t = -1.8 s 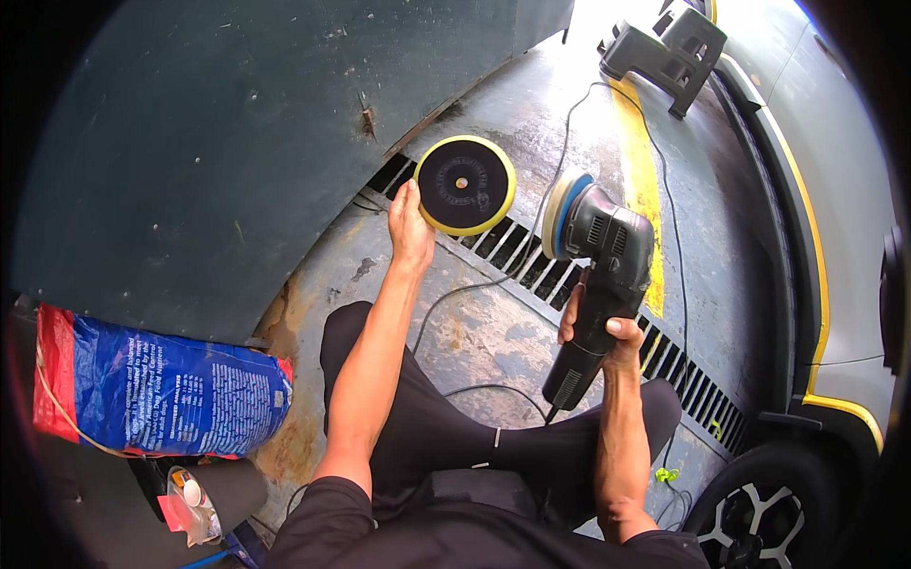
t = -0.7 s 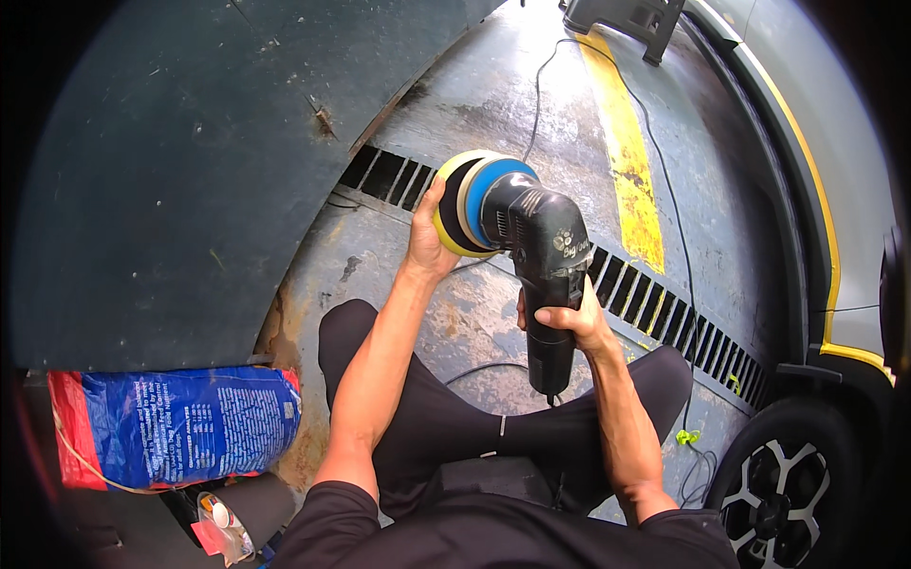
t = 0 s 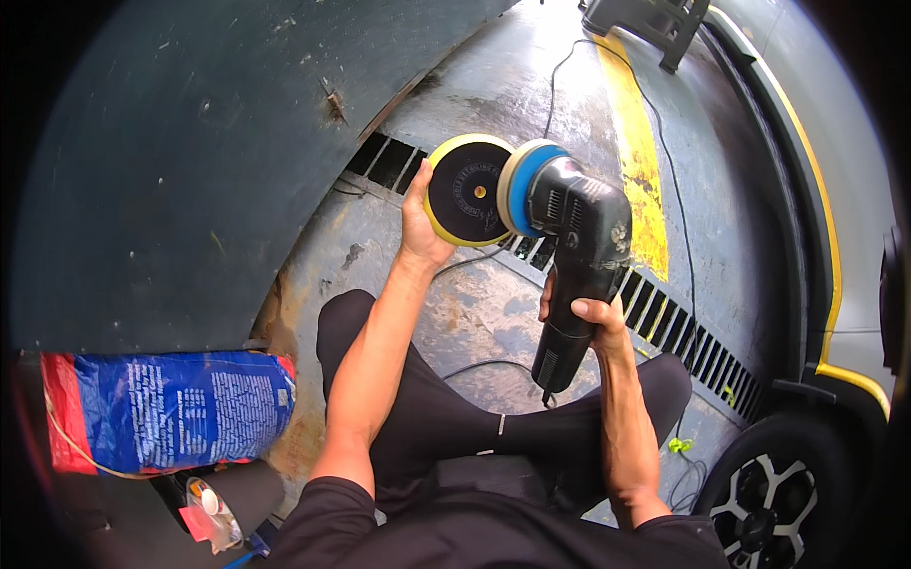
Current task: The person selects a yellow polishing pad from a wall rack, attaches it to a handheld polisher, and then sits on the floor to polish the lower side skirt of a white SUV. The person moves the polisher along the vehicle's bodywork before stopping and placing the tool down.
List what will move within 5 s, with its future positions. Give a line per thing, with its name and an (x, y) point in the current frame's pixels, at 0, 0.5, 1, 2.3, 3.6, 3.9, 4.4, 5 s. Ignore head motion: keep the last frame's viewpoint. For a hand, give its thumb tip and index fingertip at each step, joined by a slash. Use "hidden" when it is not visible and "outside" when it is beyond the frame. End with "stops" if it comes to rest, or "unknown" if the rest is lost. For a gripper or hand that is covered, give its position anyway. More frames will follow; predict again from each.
black handheld electric polisher: (587, 256) (581, 251) (549, 262) (541, 263) (510, 275) (518, 266) (494, 297) (525, 256)
round yellow polishing pad: (474, 189) (473, 190) (483, 194) (489, 199) (493, 199) (491, 193) (442, 239) (477, 205)
left hand: (420, 161)/(462, 155) (421, 158)/(464, 152) (449, 163)/(494, 163) (446, 169)/(503, 174) (458, 188)/(483, 185) (395, 171)/(465, 168) (433, 168)/(505, 160) (424, 172)/(494, 180)
right hand: (578, 307)/(552, 268) (565, 316)/(551, 277) (534, 326)/(528, 287) (527, 328)/(525, 284) (511, 330)/(523, 273) (523, 332)/(527, 261) (510, 356)/(494, 287) (556, 292)/(519, 262)

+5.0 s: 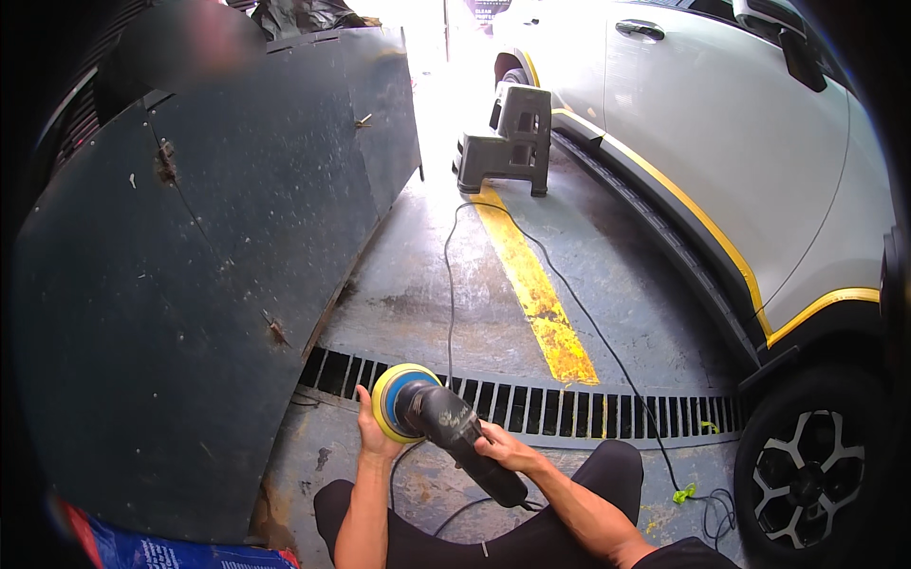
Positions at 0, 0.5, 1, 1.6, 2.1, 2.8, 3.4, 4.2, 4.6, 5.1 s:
black handheld electric polisher: (450, 425) (461, 421) (454, 445) (450, 451) stops
round yellow polishing pad: (403, 400) (419, 397) (426, 423) (427, 428) stops
left hand: (358, 384)/(411, 375) (378, 383)/(415, 378) (383, 416)/(409, 416) (383, 429)/(415, 431) (384, 431)/(417, 431) (384, 433)/(416, 431) (382, 434)/(410, 435) (388, 435)/(405, 443) (387, 435)/(406, 441) (382, 436)/(408, 434)
right hand: (478, 442)/(451, 430) (455, 434)/(459, 426) (437, 455)/(448, 438) (432, 459)/(452, 444) (439, 452)/(451, 449) (439, 455)/(451, 451) (440, 457)/(449, 449) (439, 476)/(452, 445) (439, 473)/(451, 445) (436, 466)/(449, 444)

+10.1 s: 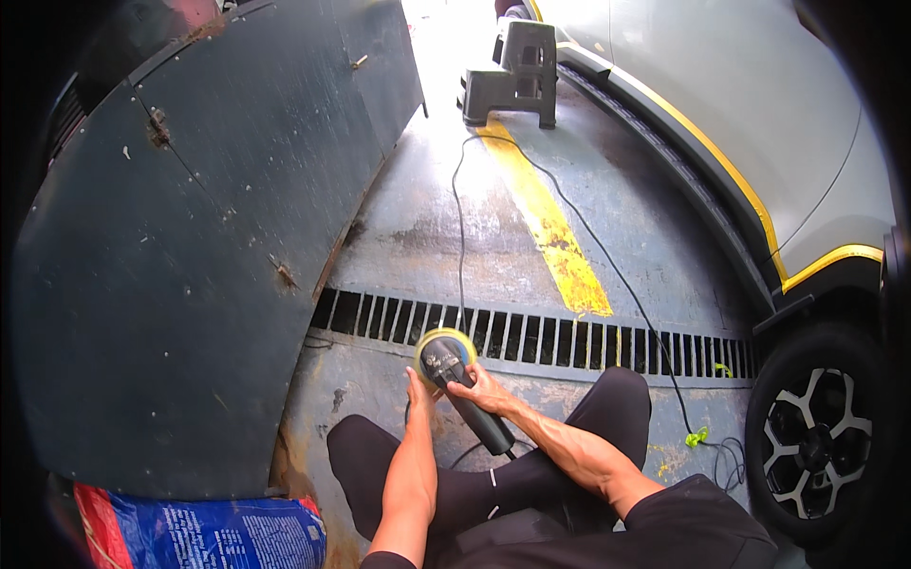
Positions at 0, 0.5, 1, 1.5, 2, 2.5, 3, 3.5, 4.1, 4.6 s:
black handheld electric polisher: (458, 383) (457, 374) (456, 357) (460, 355) (476, 350) (488, 346) (466, 362) stops
round yellow polishing pad: (444, 357) (446, 349) (437, 326) (399, 329) (411, 324) (409, 323) (407, 340) (438, 323) stops
left hand: (404, 366)/(428, 364) (406, 357)/(426, 354) (402, 344)/(421, 334) (373, 315)/(399, 298) (361, 315)/(399, 300) (306, 344)/(328, 333) (336, 322)/(372, 313) (390, 320)/(394, 332) stops
right hand: (447, 386)/(466, 369) (449, 375)/(465, 364) (452, 364)/(461, 351) (485, 364)/(451, 342) (513, 348)/(461, 350) (534, 359)/(472, 353) (493, 362)/(459, 358) (458, 358)/(462, 350) stops

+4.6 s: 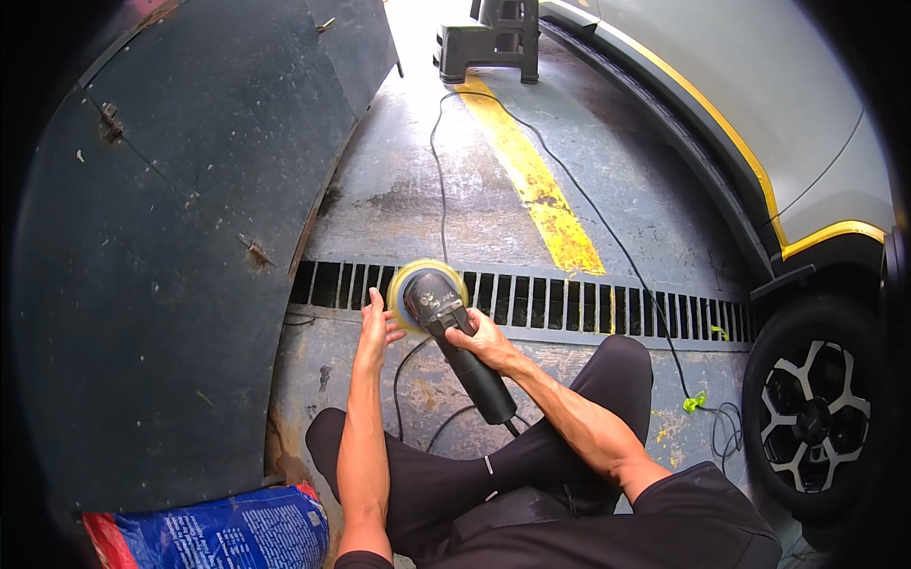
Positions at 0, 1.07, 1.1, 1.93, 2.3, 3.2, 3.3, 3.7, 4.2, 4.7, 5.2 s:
black handheld electric polisher: (450, 329) (447, 337) (447, 337) (449, 329) (448, 330) (451, 322) (452, 321) (458, 306) (443, 335) (445, 341) (441, 356)
round yellow polishing pad: (424, 296) (421, 305) (421, 305) (422, 295) (422, 295) (426, 288) (427, 288) (427, 277) (376, 312) (373, 330) (370, 346)
left hand: (372, 286)/(379, 302) (370, 292)/(395, 306) (370, 293)/(396, 307) (371, 288)/(403, 303) (371, 287)/(404, 301) (375, 290)/(410, 301) (379, 291)/(415, 302) (382, 293)/(425, 303) (363, 297)/(377, 288) (306, 303)/(325, 298) (306, 297)/(321, 290)
right hand: (445, 333)/(451, 323) (442, 343)/(447, 331) (442, 343)/(447, 331) (444, 335)/(450, 323) (444, 335)/(449, 324) (448, 328)/(451, 313) (450, 327)/(453, 312) (463, 319)/(458, 298) (479, 344)/(433, 331) (501, 346)/(437, 343) (478, 367)/(430, 350)

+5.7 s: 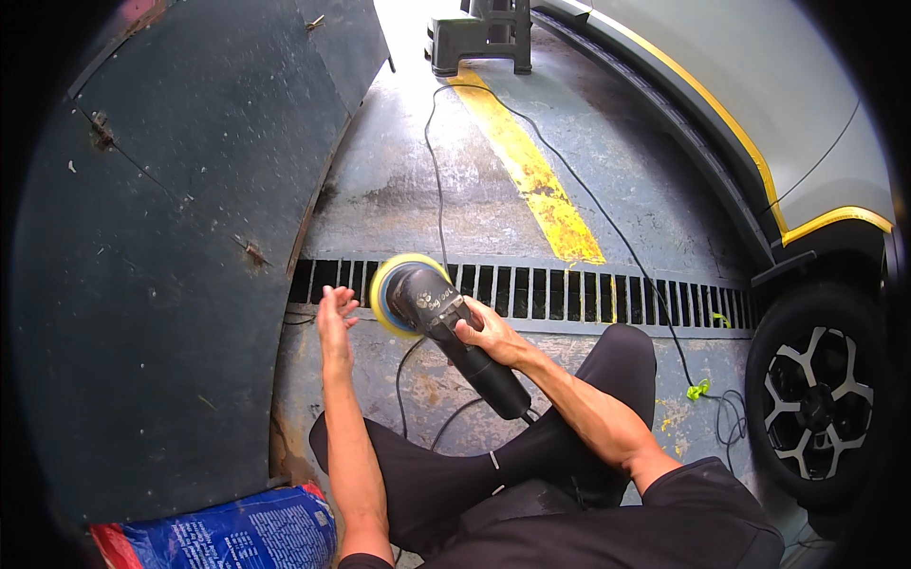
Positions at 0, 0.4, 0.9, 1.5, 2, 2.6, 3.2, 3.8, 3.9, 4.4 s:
black handheld electric polisher: (447, 321) (450, 322) (450, 323) (447, 326) (445, 325) (450, 318) (451, 315) (454, 312) (453, 309) (462, 298)
round yellow polishing pad: (408, 293) (422, 286) (426, 287) (420, 293) (417, 293) (424, 286) (420, 281) (422, 279) (418, 277) (425, 266)
left hand: (324, 287)/(345, 288) (357, 282)/(387, 294) (365, 280)/(400, 297) (361, 280)/(400, 295) (358, 282)/(394, 296) (361, 282)/(398, 296) (361, 283)/(402, 291) (352, 285)/(402, 278) (353, 287)/(404, 277) (362, 284)/(407, 276)
right hand: (455, 326)/(442, 312) (448, 330)/(454, 314) (449, 329)/(454, 315) (446, 339)/(451, 317) (447, 336)/(448, 316) (451, 326)/(453, 310) (454, 324)/(453, 308) (461, 322)/(454, 304) (461, 319)/(454, 303) (473, 309)/(459, 296)

